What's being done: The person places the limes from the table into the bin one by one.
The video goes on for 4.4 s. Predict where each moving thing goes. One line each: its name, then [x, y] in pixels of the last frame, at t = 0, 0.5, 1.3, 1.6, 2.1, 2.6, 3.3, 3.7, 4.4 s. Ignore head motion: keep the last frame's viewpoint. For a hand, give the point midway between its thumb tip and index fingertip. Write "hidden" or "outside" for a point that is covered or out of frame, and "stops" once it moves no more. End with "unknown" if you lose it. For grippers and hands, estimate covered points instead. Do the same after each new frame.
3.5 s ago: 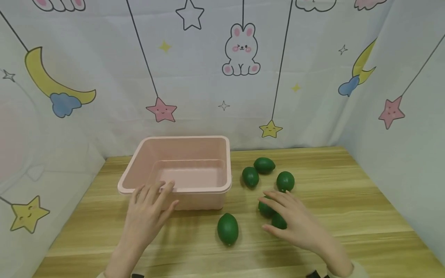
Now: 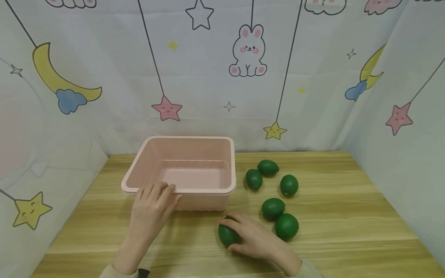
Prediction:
green lime: [229, 232] [230, 233] [231, 233] [232, 231] [232, 228] [231, 225] [232, 217] [233, 215] [232, 206]
right hand: [220, 232] [220, 232] [222, 232] [223, 231] [223, 228] [223, 226] [223, 221] [224, 218] [223, 211]

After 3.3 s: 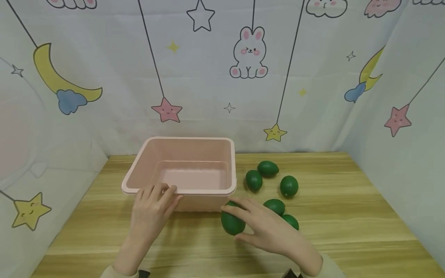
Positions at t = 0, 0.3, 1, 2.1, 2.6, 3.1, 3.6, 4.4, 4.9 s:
green lime: [233, 219] [234, 216] [233, 207] [223, 185] [217, 178] [211, 170] [208, 163] [204, 158] [203, 159]
right hand: [224, 222] [225, 219] [224, 212] [215, 190] [209, 183] [204, 175] [202, 166] [196, 162] [195, 162]

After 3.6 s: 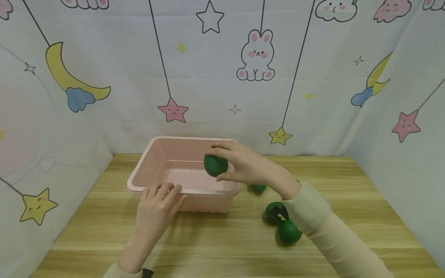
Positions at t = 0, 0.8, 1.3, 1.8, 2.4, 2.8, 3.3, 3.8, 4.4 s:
green lime: [216, 163] [211, 158] [210, 159] [210, 162] [214, 168] [218, 172] [221, 173] [175, 184] hidden
right hand: [208, 166] [202, 162] [201, 162] [202, 165] [208, 171] [211, 174] [215, 175] [213, 170] [211, 163]

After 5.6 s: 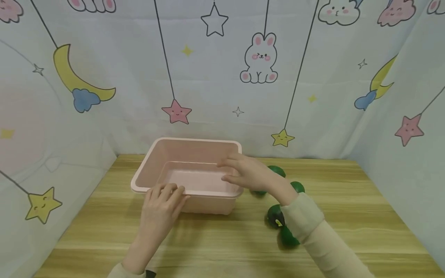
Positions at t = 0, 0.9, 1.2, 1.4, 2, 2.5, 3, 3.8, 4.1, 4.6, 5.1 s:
right hand: [217, 172] [223, 179] [224, 181] [224, 182] [233, 187] [246, 192] [253, 199] [264, 208] [266, 211] [274, 214] [280, 219]

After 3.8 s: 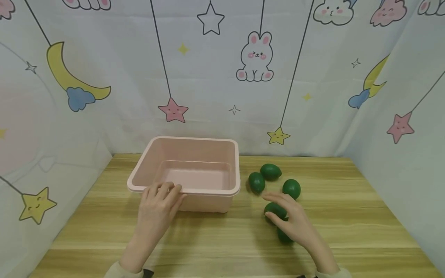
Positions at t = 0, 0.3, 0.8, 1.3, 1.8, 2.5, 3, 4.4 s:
right hand: [260, 205] [262, 208] [271, 211] [276, 216] [278, 221] [278, 223] stops

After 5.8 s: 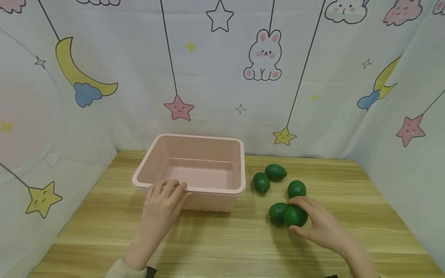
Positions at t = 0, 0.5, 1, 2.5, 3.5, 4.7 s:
green lime: [296, 215] [292, 206] [286, 197] [271, 180] [261, 171] [247, 160]
right hand: [283, 214] [279, 207] [274, 197] [260, 180] [249, 171] [237, 162]

